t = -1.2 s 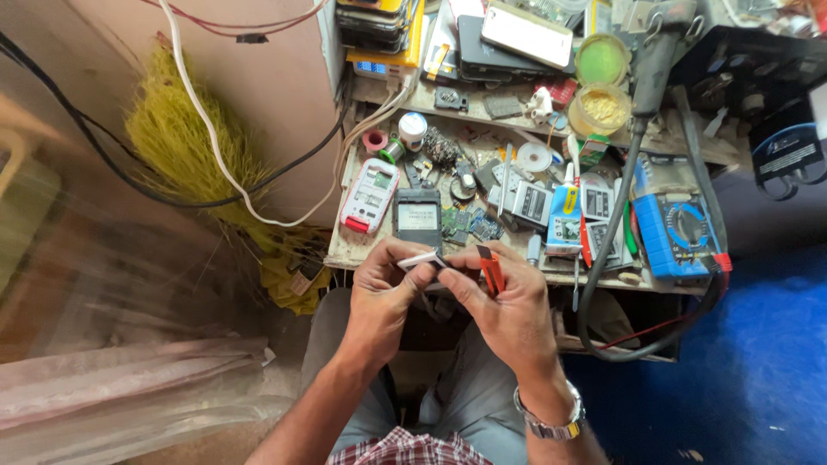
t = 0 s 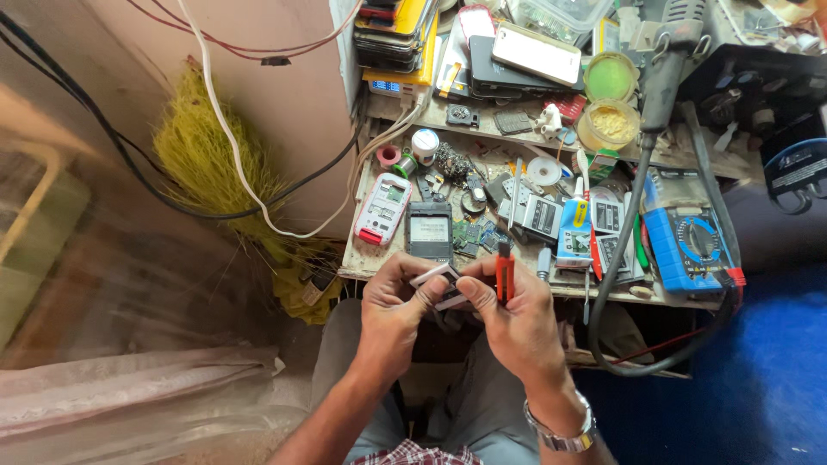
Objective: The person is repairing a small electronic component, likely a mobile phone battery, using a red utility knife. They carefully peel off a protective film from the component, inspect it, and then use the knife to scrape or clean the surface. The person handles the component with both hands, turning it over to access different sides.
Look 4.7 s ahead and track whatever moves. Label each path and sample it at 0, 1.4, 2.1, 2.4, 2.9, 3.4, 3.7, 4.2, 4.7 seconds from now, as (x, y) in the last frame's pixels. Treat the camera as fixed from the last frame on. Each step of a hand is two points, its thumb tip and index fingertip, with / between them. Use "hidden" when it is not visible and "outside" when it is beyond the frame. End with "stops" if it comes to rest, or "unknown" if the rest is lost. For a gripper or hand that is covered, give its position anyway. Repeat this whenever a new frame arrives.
red utility knife: (504, 273) (518, 274) (512, 287) (510, 293) (500, 304) (519, 281) (530, 287) (538, 284) (541, 309)
left hand: (442, 282)/(437, 275) (445, 288)/(438, 287) (448, 290)/(443, 288) (445, 291)/(440, 286) (447, 291)/(440, 286) (443, 293)/(436, 284) (437, 289)/(432, 282) (444, 293)/(434, 283) (439, 300)/(435, 288)
right hand: (460, 283)/(468, 281) (471, 284)/(470, 282) (469, 284)/(474, 281) (464, 285)/(473, 279) (461, 285)/(478, 280) (469, 289)/(474, 278) (474, 296)/(475, 279) (482, 287)/(474, 278) (486, 293)/(480, 286)

